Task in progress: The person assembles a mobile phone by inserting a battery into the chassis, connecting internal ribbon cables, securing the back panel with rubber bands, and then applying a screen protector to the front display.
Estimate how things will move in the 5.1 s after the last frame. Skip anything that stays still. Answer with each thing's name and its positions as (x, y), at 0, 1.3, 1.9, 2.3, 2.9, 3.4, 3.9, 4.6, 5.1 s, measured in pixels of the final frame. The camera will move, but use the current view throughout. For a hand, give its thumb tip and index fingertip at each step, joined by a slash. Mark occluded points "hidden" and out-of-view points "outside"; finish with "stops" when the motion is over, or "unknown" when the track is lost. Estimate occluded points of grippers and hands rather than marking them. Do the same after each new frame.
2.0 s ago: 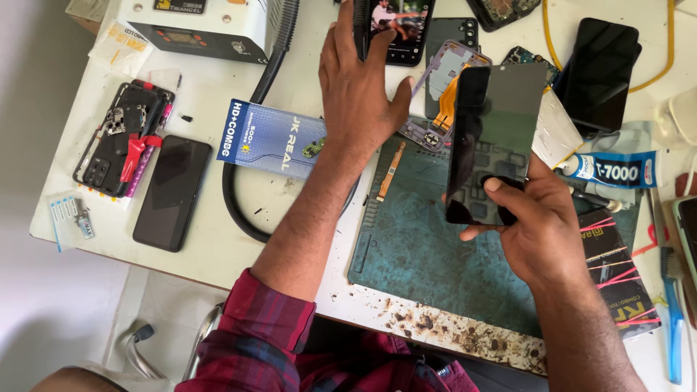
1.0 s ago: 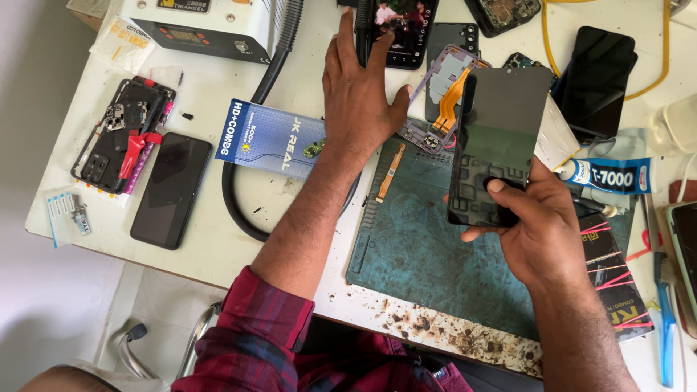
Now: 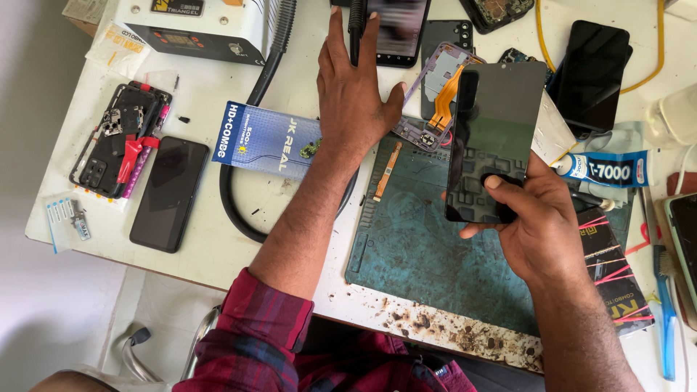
left hand: (398, 88)/(372, 16) (398, 89)/(374, 24) (399, 90)/(380, 37) (399, 93)/(380, 28) (399, 92)/(379, 36) (400, 92)/(380, 24) (400, 92)/(380, 33) (456, 97)/(460, 94) (466, 105)/(465, 103)

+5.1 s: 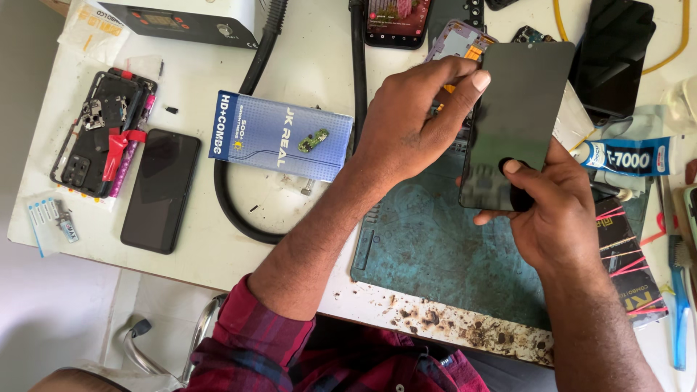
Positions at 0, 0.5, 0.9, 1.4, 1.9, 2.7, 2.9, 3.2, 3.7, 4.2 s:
phone chassis with black display: (515, 126) (511, 130) (503, 136) (526, 126) (573, 110) (516, 113) (506, 115) (496, 112) (550, 123) (542, 135)
left hand: (480, 80)/(477, 77) (465, 86)/(474, 70) (458, 94)/(467, 82) (495, 117)/(493, 65) (467, 92)/(474, 60) (521, 159)/(499, 74) (494, 150)/(519, 85) (470, 164)/(512, 66) (482, 119)/(484, 44) (501, 151)/(507, 71)
right hand: (511, 163)/(498, 133) (507, 164)/(497, 133) (499, 170)/(492, 133) (519, 161)/(507, 134) (557, 154)/(553, 116) (479, 179)/(501, 136) (483, 192)/(519, 140) (553, 167)/(559, 146) (587, 146)/(621, 111) (538, 157)/(609, 110)

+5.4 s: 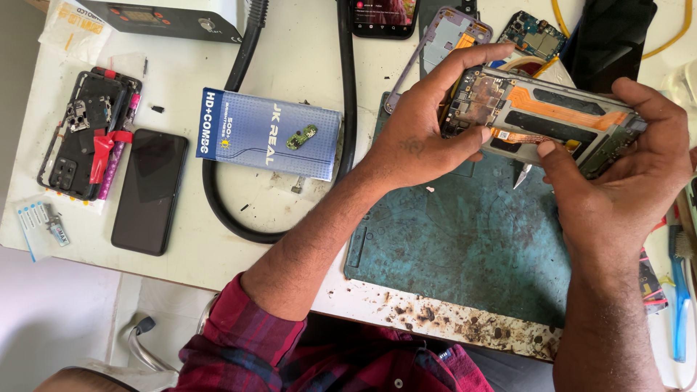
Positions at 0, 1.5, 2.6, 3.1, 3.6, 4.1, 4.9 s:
phone chassis with black display: (541, 122) (532, 121) (519, 123) (451, 29) (498, 73) (498, 100) (512, 116)
white Vivo phone battery: (558, 74) (558, 74) (558, 74) (558, 74) (638, 81) (535, 123) (526, 127)
left hand: (485, 130)/(501, 52) (475, 124)/(498, 54) (468, 127)/(492, 52) (406, 50)/(382, 5) (449, 92)/(453, 10) (459, 118)/(484, 52) (470, 122)/(490, 58)
right hand: (550, 142)/(613, 97) (533, 147)/(600, 99) (514, 162)/(585, 94) (563, 129)/(630, 77) (652, 105)/(651, 103) (559, 139)/(589, 107) (546, 141)/(577, 103)

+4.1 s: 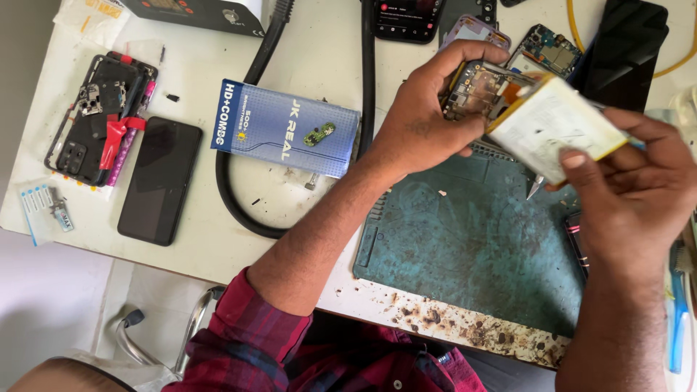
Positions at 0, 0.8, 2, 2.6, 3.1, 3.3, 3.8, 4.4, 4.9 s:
phone chassis with black display: (517, 107) (531, 123) (539, 126) (538, 125) (543, 127) (540, 127) (535, 129) (518, 130) (549, 111)
white Vivo phone battery: (556, 131) (556, 127) (573, 126) (580, 124) (585, 121) (582, 122) (574, 125) (541, 130) (599, 115)
left hand: (476, 123)/(506, 58) (487, 128)/(513, 64) (488, 133)/(513, 72) (486, 128)/(508, 78) (489, 128)/(516, 75) (498, 115)/(516, 68) (499, 113)/(505, 76) (478, 115)/(487, 78) (522, 155)/(521, 71)
right hand: (575, 149)/(607, 118) (563, 150)/(596, 114) (579, 159)/(620, 131) (578, 164)/(619, 140) (583, 162)/(624, 134) (580, 163)/(621, 134) (567, 161)/(610, 136) (524, 166)/(575, 123) (531, 173)/(581, 114)

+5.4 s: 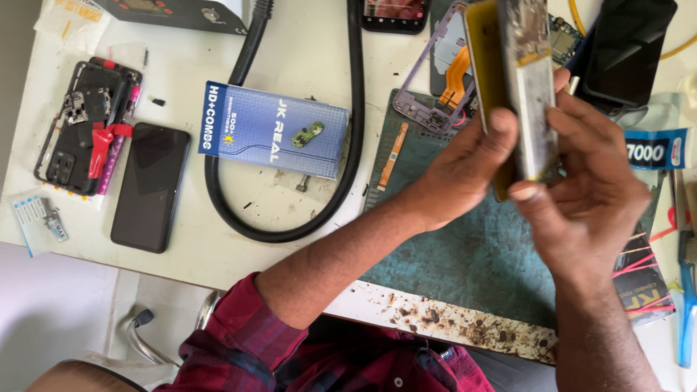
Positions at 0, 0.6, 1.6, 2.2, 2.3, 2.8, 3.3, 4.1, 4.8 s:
phone chassis with black display: (516, 93) (523, 107) (553, 112) (546, 106) (547, 106) (550, 112) (547, 112) (536, 132) (521, 140)
white Vivo phone battery: (536, 118) (511, 129) hidden hidden hidden hidden hidden (513, 151) (506, 159)
left hand: (496, 129)/(539, 80) (469, 99)/(537, 113) (531, 184)/(510, 77) (507, 146)/(519, 71) (506, 148)/(517, 70) (515, 162)/(512, 72) (543, 173)/(517, 103) (496, 110)/(539, 159) (520, 132)/(528, 161)
right hand: (510, 184)/(552, 113) (526, 164)/(566, 125) (573, 165)/(592, 125) (566, 135)/(566, 117) (563, 137)/(567, 115) (565, 139)/(565, 124) (606, 130)/(591, 111) (582, 144)/(593, 135) (560, 146)/(573, 138)

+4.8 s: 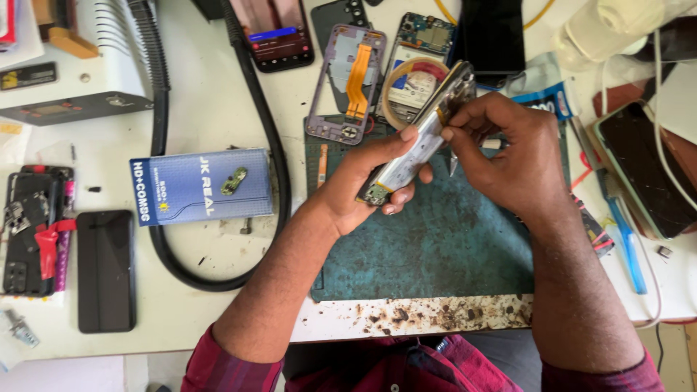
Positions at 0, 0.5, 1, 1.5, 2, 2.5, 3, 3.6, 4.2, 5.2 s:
phone chassis with black display: (417, 135) (417, 141) (383, 93) (393, 107) (392, 116) (393, 114) (392, 111) (431, 119) (334, 101) (418, 146)
white Vivo phone battery: (412, 155) (413, 161) (409, 145) (405, 129) (400, 113) (401, 114) hidden hidden (425, 192) (419, 197)
left hand: (405, 130)/(432, 149) (409, 134)/(439, 159) (412, 126)/(385, 93) (408, 131)/(401, 116) (389, 120)/(419, 137) (395, 125)/(415, 139) (406, 132)/(396, 115) (442, 156)/(422, 122) (309, 97)/(364, 84) (426, 142)/(431, 166)
right hand: (452, 129)/(459, 120) (457, 136)/(458, 127) (399, 182)/(414, 122) (408, 176)/(423, 131) (400, 174)/(415, 134) (400, 172)/(414, 139) (406, 168)/(425, 151) (448, 122)/(449, 116) (447, 157)/(431, 133) (457, 129)/(454, 133)

